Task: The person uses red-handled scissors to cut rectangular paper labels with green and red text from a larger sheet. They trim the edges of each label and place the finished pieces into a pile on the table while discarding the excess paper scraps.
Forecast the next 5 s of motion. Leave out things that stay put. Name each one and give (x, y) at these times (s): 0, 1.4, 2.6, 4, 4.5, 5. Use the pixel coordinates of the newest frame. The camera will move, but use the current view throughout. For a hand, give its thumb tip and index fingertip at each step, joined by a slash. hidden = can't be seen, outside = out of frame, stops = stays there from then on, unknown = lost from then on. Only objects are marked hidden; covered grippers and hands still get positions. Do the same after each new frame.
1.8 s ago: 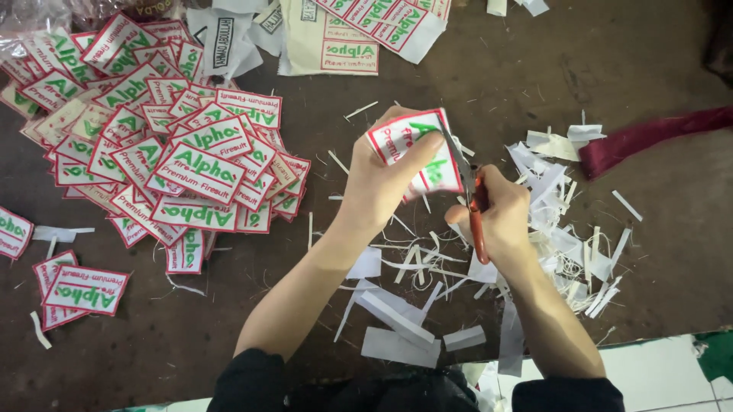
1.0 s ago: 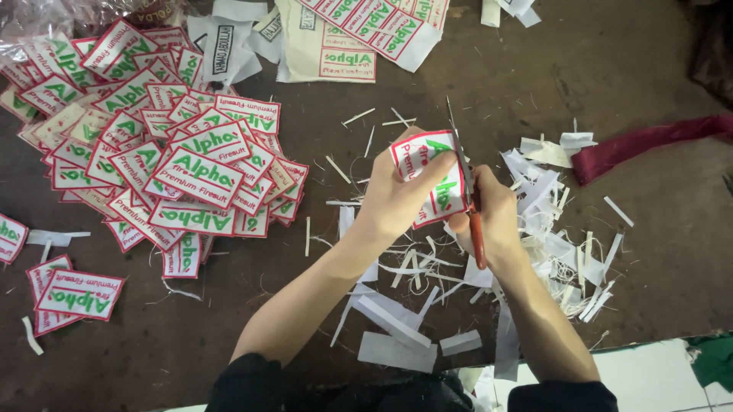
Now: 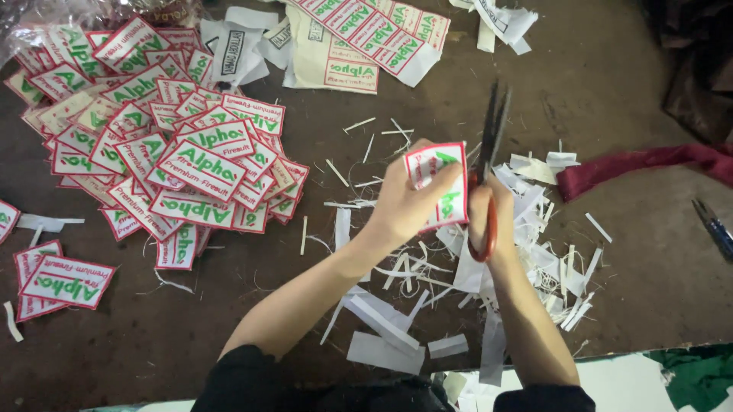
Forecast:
red-handled scissors: (484, 183) (446, 176) (442, 176) (441, 186) stops
single Alpha label: (438, 184) (366, 157) (372, 165) (385, 176) (386, 179) (385, 168)
left hand: (457, 172)/(454, 168) (368, 139)/(362, 150) (373, 149)/(365, 155) (386, 157)/(380, 165) (388, 158)/(388, 159) (390, 153)/(386, 156)
right hand: (470, 186)/(465, 197) (427, 179)/(461, 171) (430, 180)/(456, 176) (425, 190)/(449, 182) stops

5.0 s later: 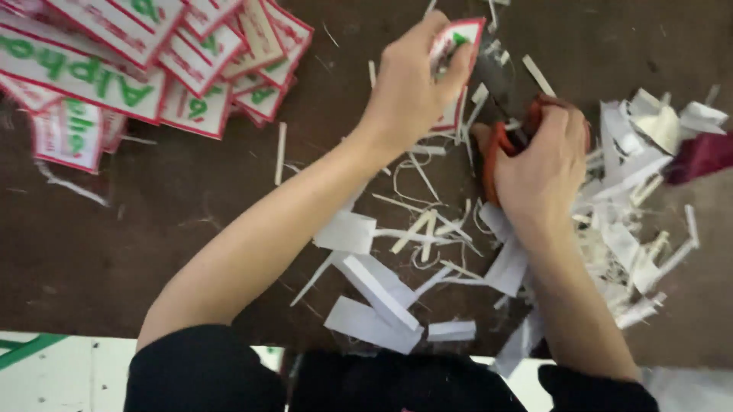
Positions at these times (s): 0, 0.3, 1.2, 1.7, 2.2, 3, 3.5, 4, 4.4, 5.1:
red-handled scissors: (512, 124) (522, 131) (639, 165) (629, 144) (652, 143) (633, 193) (600, 335) (720, 224) (627, 231) (664, 207)
single Alpha label: (454, 74) (463, 80) (443, 73) (445, 45) outside (594, 169) (420, 346) (618, 118) (547, 104) (634, 37)
heap of white paper scraps: (607, 217) (607, 217) (607, 217) (607, 217) (607, 217) (607, 217) (607, 217) (704, 181) outside outside
left hand: (474, 47)/(463, 52) (483, 51)/(460, 68) (455, 55)/(449, 47) outside/(429, 21) outside (614, 224)/(605, 202) (412, 353)/(407, 375) (607, 158)/(605, 159) (571, 145)/(565, 133) (685, 105)/(652, 105)
right hand: (487, 131)/(541, 115) (493, 137)/(542, 127) (700, 131)/(595, 181) (658, 125)/(578, 169) (667, 135)/(605, 173) (592, 190)/(604, 192) (588, 354)/(601, 365) (686, 248)/(674, 253) (598, 253)/(612, 233) (678, 249)/(601, 196)

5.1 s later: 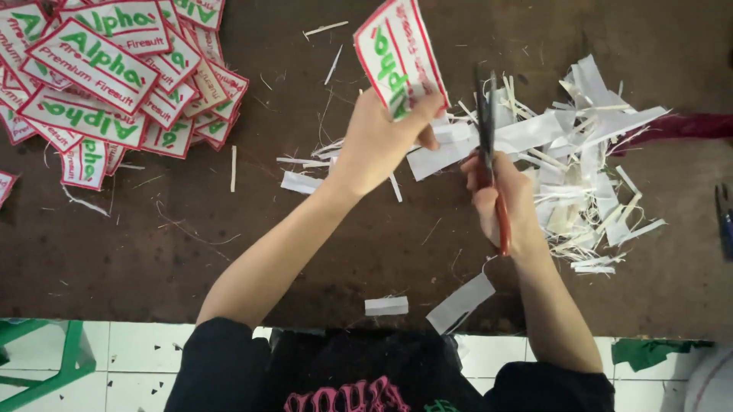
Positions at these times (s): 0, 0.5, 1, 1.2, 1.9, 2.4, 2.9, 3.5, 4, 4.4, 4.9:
red-handled scissors: (490, 169) (478, 195) (480, 191) (395, 197) (484, 195) stops
single Alpha label: (400, 57) (427, 76) (438, 78) (258, 75) (441, 80) (441, 81) (439, 80) (437, 81) (447, 93) (445, 92) (449, 105)
left hand: (440, 93)/(436, 97) (450, 108)/(445, 104) (455, 119)/(457, 112) (312, 120)/(295, 147) (467, 117)/(460, 114) (463, 123)/(457, 107) (465, 125)/(458, 103) (466, 123)/(461, 105) (474, 132)/(467, 118) (472, 126)/(466, 118) (474, 135)/(470, 124)
right hand: (486, 194)/(463, 171) (504, 223)/(448, 208) (470, 199)/(447, 196) (395, 205)/(372, 190) (502, 227)/(454, 203) (489, 224)/(459, 212) (495, 226)/(459, 210) (495, 221)/(464, 218) (499, 226)/(459, 220) (495, 224)/(469, 219) (492, 222)/(463, 216)

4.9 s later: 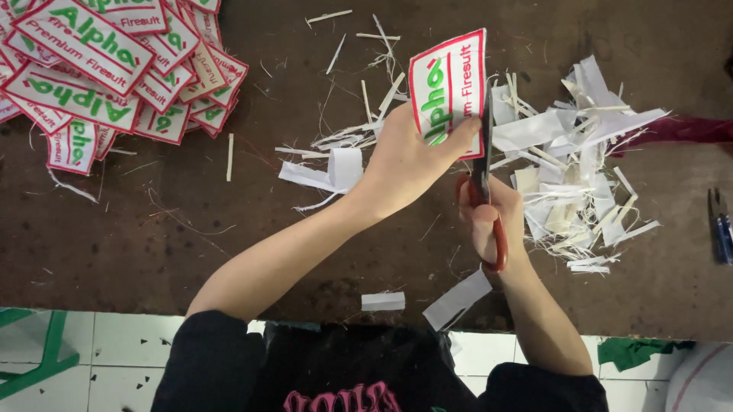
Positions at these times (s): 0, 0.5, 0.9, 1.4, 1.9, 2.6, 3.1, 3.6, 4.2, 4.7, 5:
single Alpha label: (449, 94) (456, 104) (452, 125) (458, 141) (448, 147) (445, 148) (448, 150) (448, 150) (453, 155) (459, 167) (454, 171)
left hand: (474, 125)/(470, 115) (484, 136)/(480, 125) (475, 125)/(470, 117) (481, 137)/(476, 126) (476, 118)/(470, 113) (474, 119)/(463, 117) (476, 123)/(465, 120) (478, 122)/(467, 123) (483, 130)/(470, 126) (486, 141)/(476, 138) (486, 148)/(477, 144)
right hand: (489, 214)/(459, 210) (490, 210)/(466, 210) (489, 212)/(461, 208) (493, 206)/(460, 206) (491, 216)/(452, 199) (499, 221)/(452, 200) (500, 219)/(453, 200) (499, 220)/(454, 204) (466, 203)/(464, 207) (474, 194)/(461, 211) (485, 188)/(468, 206)

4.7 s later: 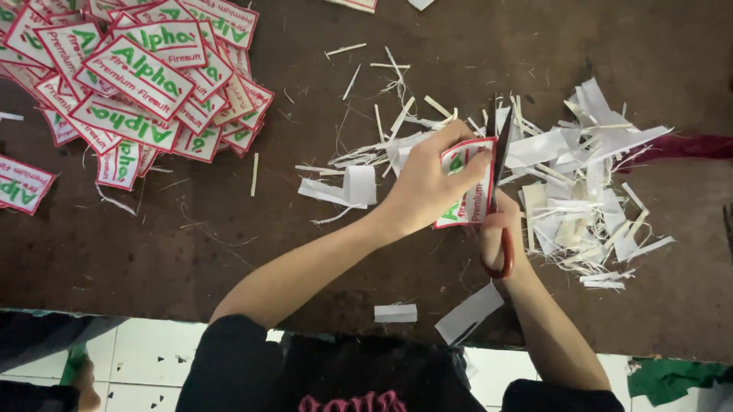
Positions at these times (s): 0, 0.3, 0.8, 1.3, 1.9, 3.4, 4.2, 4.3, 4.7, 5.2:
red-handled scissors: (495, 200) (493, 196) (490, 184) (486, 179) (503, 173) (502, 158) (502, 165) (506, 169) (523, 180) (521, 171)
single Alpha label: (466, 182) (461, 186) (458, 179) (441, 167) (199, 57) stops
long sheet of Alpha labels: hidden hidden hidden hidden hidden outside (476, 2) (494, 21) (497, 102) (505, 82)
left hand: (488, 156)/(479, 153) (489, 162)/(481, 159) (489, 153)/(483, 152) (470, 145)/(465, 138) outside outside unknown
right hand: (481, 207)/(469, 225) (491, 201)/(476, 220) (508, 183)/(452, 221) (518, 168)/(458, 198) (518, 153)/(473, 192) (506, 152)/(471, 187) (523, 151)/(469, 189) (538, 152)/(471, 191) (570, 178)/(486, 214) (549, 173)/(479, 185)

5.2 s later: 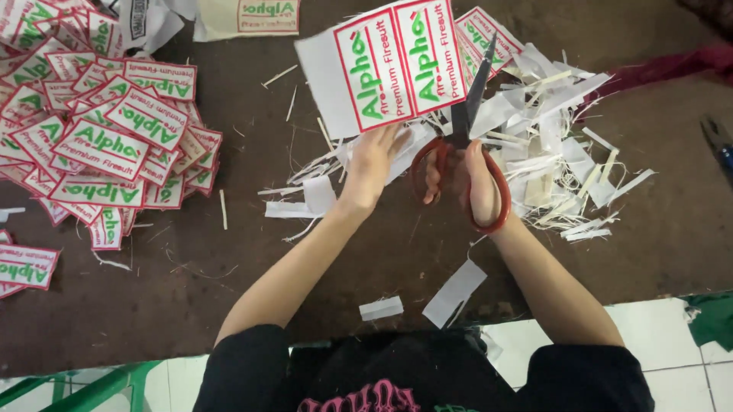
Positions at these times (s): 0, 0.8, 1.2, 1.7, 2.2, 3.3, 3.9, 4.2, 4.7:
red-handled scissors: (459, 142) (438, 162) (432, 171) (431, 170) (432, 169) (431, 168) (432, 167) (435, 167) (441, 163)
long sheet of Alpha labels: (412, 63) (398, 68) (400, 69) (401, 71) (401, 77) (401, 77) (403, 74) (409, 79) (416, 87)
left hand: (355, 144)/(392, 97) (384, 87)/(393, 79) (393, 96)/(384, 85) (406, 109)/(383, 90) (407, 110)/(380, 88) (407, 109)/(386, 96) (416, 105)/(397, 92) (424, 115)/(404, 110) (438, 126)/(421, 126)
right hand: (483, 137)/(428, 165) (451, 159)/(416, 187) (459, 178)/(421, 201) (453, 175)/(423, 201) (458, 180)/(422, 200) (461, 183)/(420, 197) (447, 175)/(428, 207) (449, 174)/(429, 205) (458, 172)/(435, 206)

